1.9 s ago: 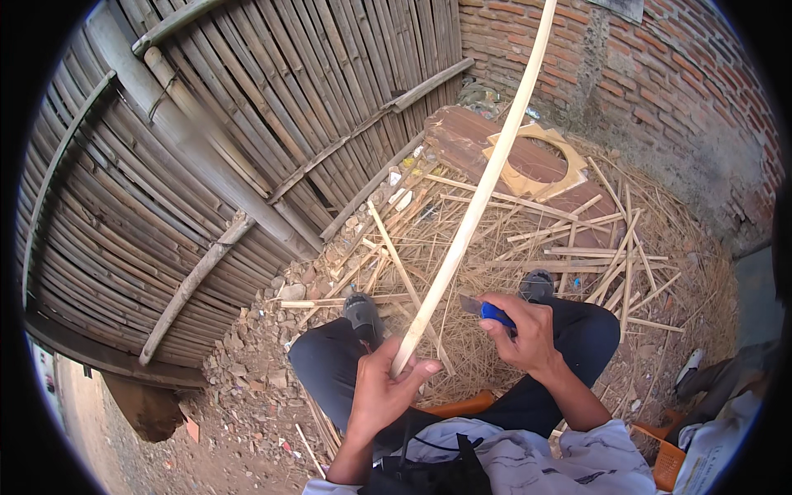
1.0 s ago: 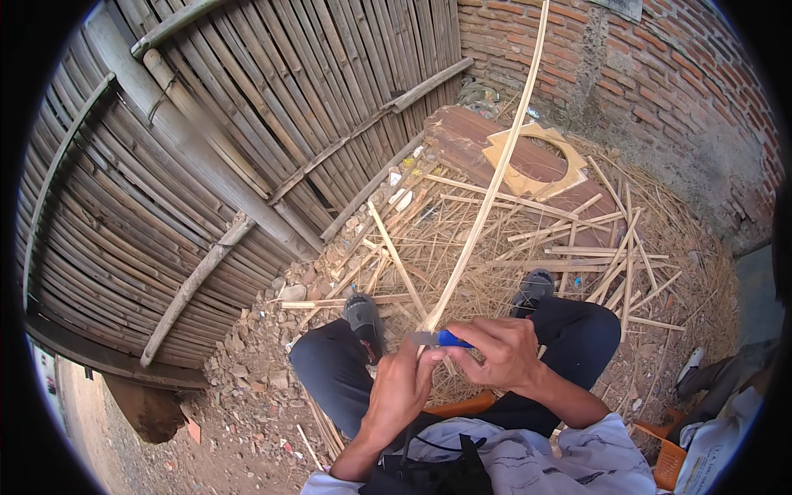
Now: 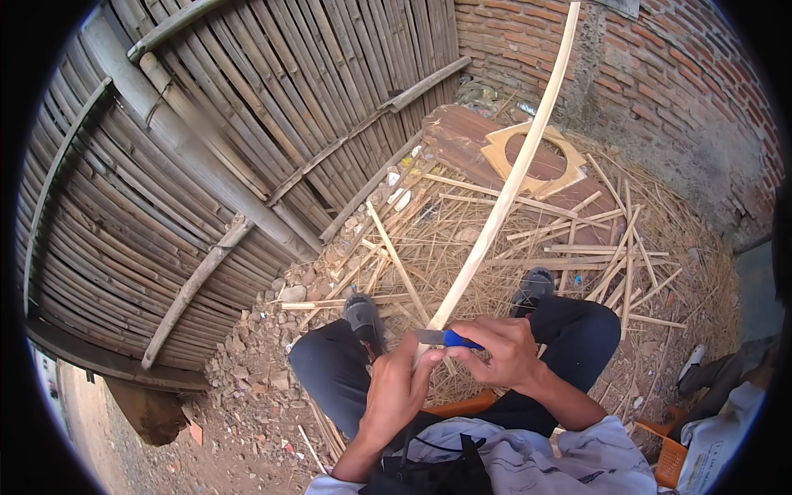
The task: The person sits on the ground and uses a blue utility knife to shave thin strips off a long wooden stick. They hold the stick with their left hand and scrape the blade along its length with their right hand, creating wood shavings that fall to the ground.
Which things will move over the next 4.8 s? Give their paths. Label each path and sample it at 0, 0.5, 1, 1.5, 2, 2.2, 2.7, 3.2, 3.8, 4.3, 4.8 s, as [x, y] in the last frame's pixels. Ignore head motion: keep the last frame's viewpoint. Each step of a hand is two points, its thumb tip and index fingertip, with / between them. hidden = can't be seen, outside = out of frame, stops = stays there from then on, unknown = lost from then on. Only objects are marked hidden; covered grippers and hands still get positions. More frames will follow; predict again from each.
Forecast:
long pale wooden stick: [514, 183] [522, 194] [520, 217] [491, 245] [460, 287] [431, 276] [503, 193] [515, 178] [512, 196] [496, 242] [426, 260]
blue utility knife: [454, 339] [476, 321] [513, 283] [568, 165] [617, 134] [590, 159] [481, 314] [458, 338] [483, 301] [567, 188] [622, 146]
left hand: [438, 348]/[428, 345] [435, 351]/[423, 365] [416, 366]/[404, 385] [386, 391]/[377, 408] [346, 416]/[337, 431] [351, 397]/[342, 408] [425, 352]/[419, 359] [438, 352]/[441, 350] [425, 359]/[422, 381] [377, 382]/[371, 402] [319, 393]/[313, 410]
right hand: [449, 349]/[454, 329] [466, 332]/[475, 314] [507, 284]/[518, 267] [562, 161]/[568, 156] [603, 125]/[609, 128] [582, 154]/[587, 156] [470, 325]/[480, 304] [451, 349]/[461, 328] [476, 311]/[487, 292] [558, 188]/[563, 182] [611, 138]/[615, 144]

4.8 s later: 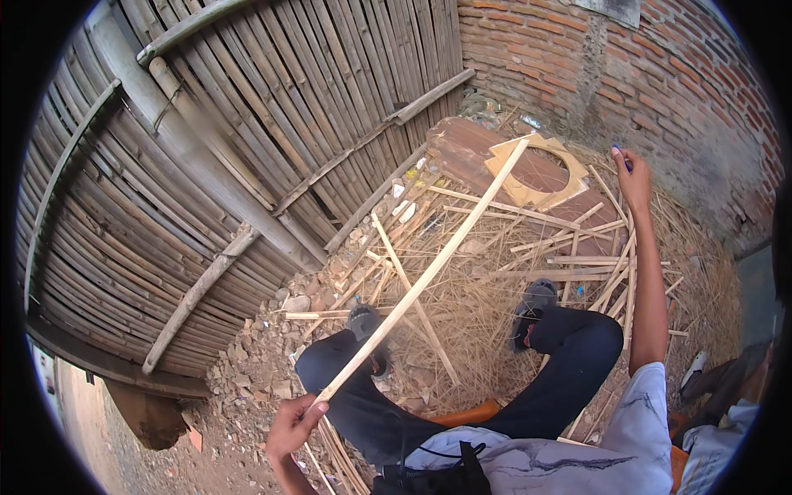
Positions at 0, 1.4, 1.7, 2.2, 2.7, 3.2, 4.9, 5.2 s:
long pale wooden stick: [432, 272] [466, 276] [399, 284] [451, 272] [456, 275] [458, 304] [462, 277] [466, 279]
blue utility knife: [622, 157] [551, 226] [565, 231] [454, 327] [460, 327] [520, 272] [461, 323] [468, 319]
left hand: [325, 403]/[318, 420] [405, 368]/[409, 367] [372, 348]/[376, 345] [420, 350]/[411, 344] [427, 351]/[418, 351] [418, 379]/[413, 384] [428, 359]/[422, 360] [432, 361]/[425, 365]
right hand: [611, 149]/[615, 155] [529, 233]/[523, 214] [556, 234]/[560, 214] [448, 339]/[455, 317] [455, 339]/[462, 316] [509, 281]/[515, 262] [456, 336]/[463, 316] [463, 332]/[472, 311]

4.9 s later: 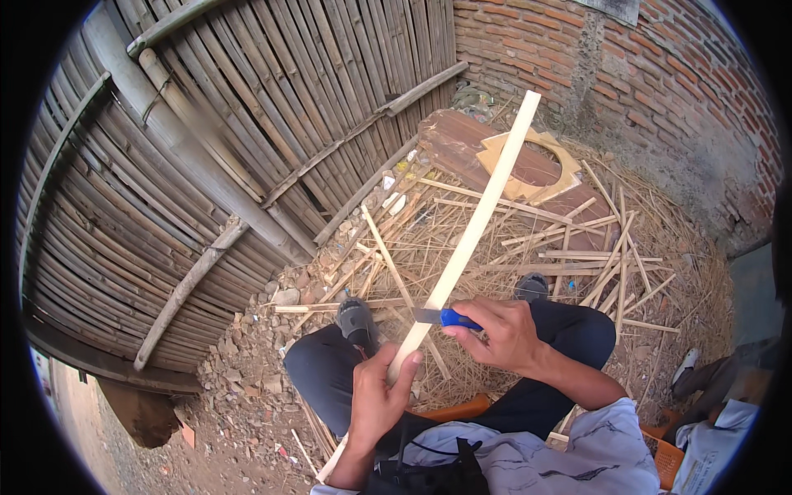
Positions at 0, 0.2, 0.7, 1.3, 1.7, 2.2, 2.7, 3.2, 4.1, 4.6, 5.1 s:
long pale wooden stick: [453, 271] [457, 273] [452, 307] [406, 328] [391, 305] [445, 280] [446, 288] [436, 332] [436, 301] [460, 286] [457, 263]
blue utility knife: [452, 318] [460, 314] [528, 235] [585, 162] [524, 257] [448, 313] [455, 311] [562, 158] [540, 195] [570, 194] [600, 193]
left hand: [418, 354]/[412, 355] [422, 357]/[416, 361] [409, 385]/[407, 389] [367, 394]/[367, 409] [363, 369]/[374, 387] [400, 358]/[413, 381] [406, 365]/[415, 380] [386, 391]/[393, 404] [401, 362]/[396, 364] [407, 370]/[385, 332] [342, 363]/[332, 354]
right hand: [447, 331]/[454, 311] [454, 327]/[463, 306] [518, 244]/[526, 228] [570, 162]/[575, 165] [521, 266]/[529, 258] [442, 329]/[450, 306] [460, 310]/[466, 292] [555, 159]/[558, 158] [521, 192]/[526, 181] [547, 185]/[549, 193] [600, 163]/[588, 168]

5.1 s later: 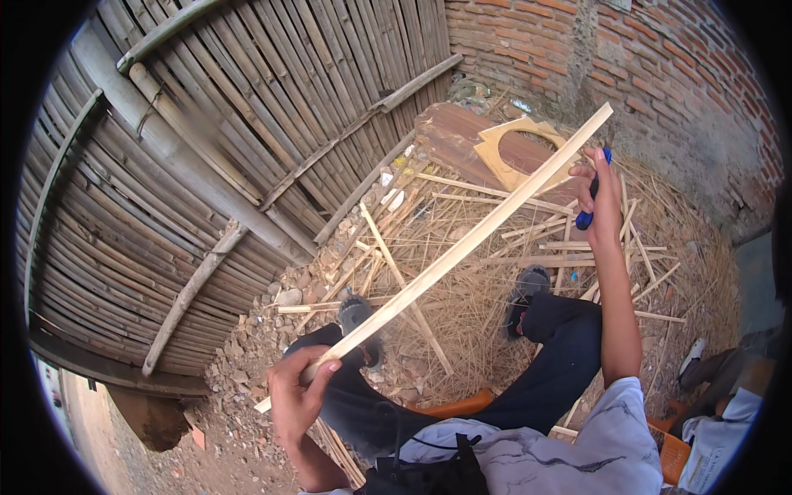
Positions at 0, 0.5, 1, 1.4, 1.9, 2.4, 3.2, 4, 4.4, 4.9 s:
long pale wooden stick: [449, 260] [489, 184] [483, 176] [490, 174] [489, 177] [488, 188] [436, 236] [477, 166] [463, 159] [472, 162]
blue utility knife: [596, 183] [458, 299] [448, 314] [449, 318] [475, 280] [500, 241] [539, 178] [447, 308] [446, 313] [456, 291]
left hand: [336, 363]/[327, 354] [422, 347]/[391, 308] [436, 334]/[387, 320] [437, 330]/[392, 323] [429, 335]/[398, 322] [418, 352]/[402, 341] [379, 366]/[368, 359] [432, 332]/[410, 320] [431, 330]/[418, 322] [428, 334]/[416, 330]
right hand: [594, 152]/[584, 158] [452, 316]/[463, 288] [444, 329]/[454, 305] [446, 329]/[454, 305] [462, 297]/[475, 275] [488, 253]/[500, 235] [536, 184]/[535, 186] [441, 323]/[450, 301] [442, 326]/[450, 305] [452, 303]/[461, 282]

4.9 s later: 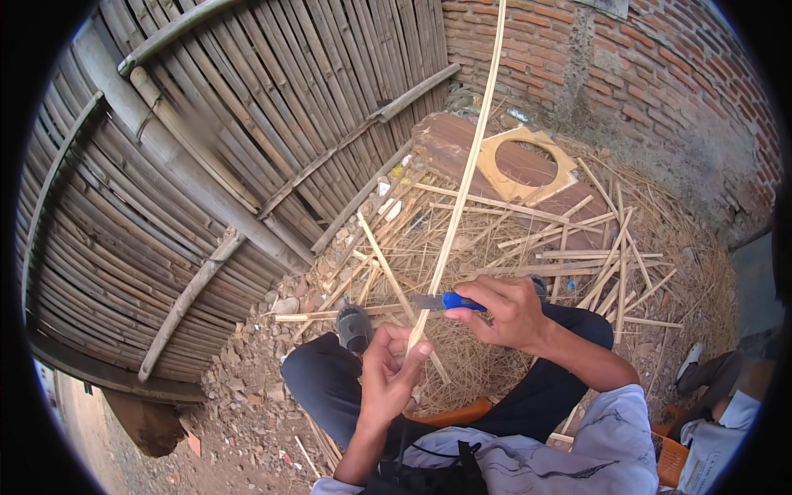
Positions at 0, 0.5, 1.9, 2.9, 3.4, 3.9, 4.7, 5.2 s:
long pale wooden stick: [469, 173] [476, 202] [386, 217] [361, 233] [452, 199] [509, 188] [463, 169] [463, 175]
blue utility knife: [454, 301] [501, 232] [547, 188] [540, 200] [526, 217] [517, 234] [441, 322] [446, 313]
left hand: [427, 344]/[414, 339] [411, 370]/[400, 366] [322, 360]/[325, 355] [292, 353]/[285, 342] [367, 353]/[364, 333] [416, 349]/[421, 332] [420, 333]/[424, 329] [421, 340]/[422, 330]
right hand: [449, 313]/[458, 292] [490, 241]/[499, 226] [536, 183]/[539, 177] [527, 201]/[532, 197] [511, 224]/[514, 207] [486, 245]/[487, 226] [440, 336]/[444, 312] [447, 322]/[453, 298]

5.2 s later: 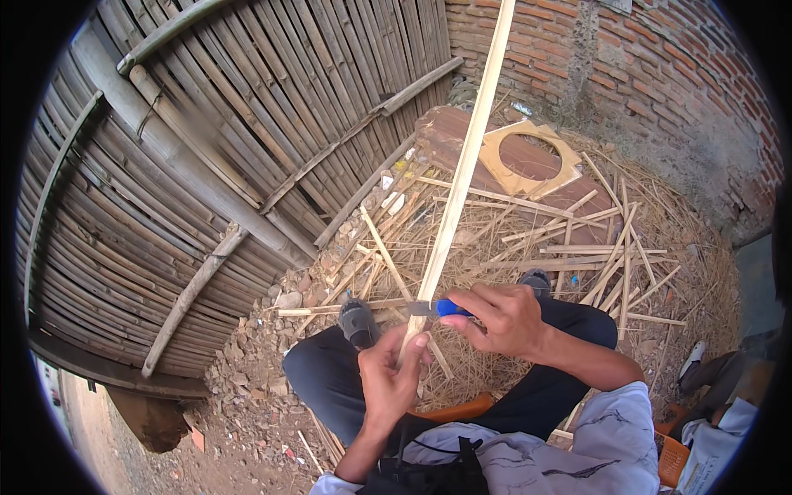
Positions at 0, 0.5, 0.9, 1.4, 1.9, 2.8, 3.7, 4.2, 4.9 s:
long pale wooden stick: [465, 168] [488, 212] [499, 178] [491, 168] [479, 163] [481, 216] [457, 189] [485, 164] [492, 165]
blue utility knife: [448, 308] [528, 212] [491, 256] [480, 261] [442, 309] [518, 208] [474, 267] [444, 318] [447, 310]
left hand: [422, 335]/[424, 326] [405, 365]/[412, 366] [409, 347]/[420, 348] [414, 333]/[437, 328] [418, 326]/[429, 329] [389, 360]/[401, 363] [381, 346]/[389, 334] [415, 339]/[421, 327] [414, 336]/[418, 316]
right hand: [449, 317]/[455, 293] [517, 215]/[521, 209] [465, 270]/[470, 256] [465, 277]/[472, 262] [439, 325]/[445, 299] [506, 215]/[513, 205] [465, 276]/[471, 260] [438, 333]/[448, 308] [444, 320]/[454, 297]

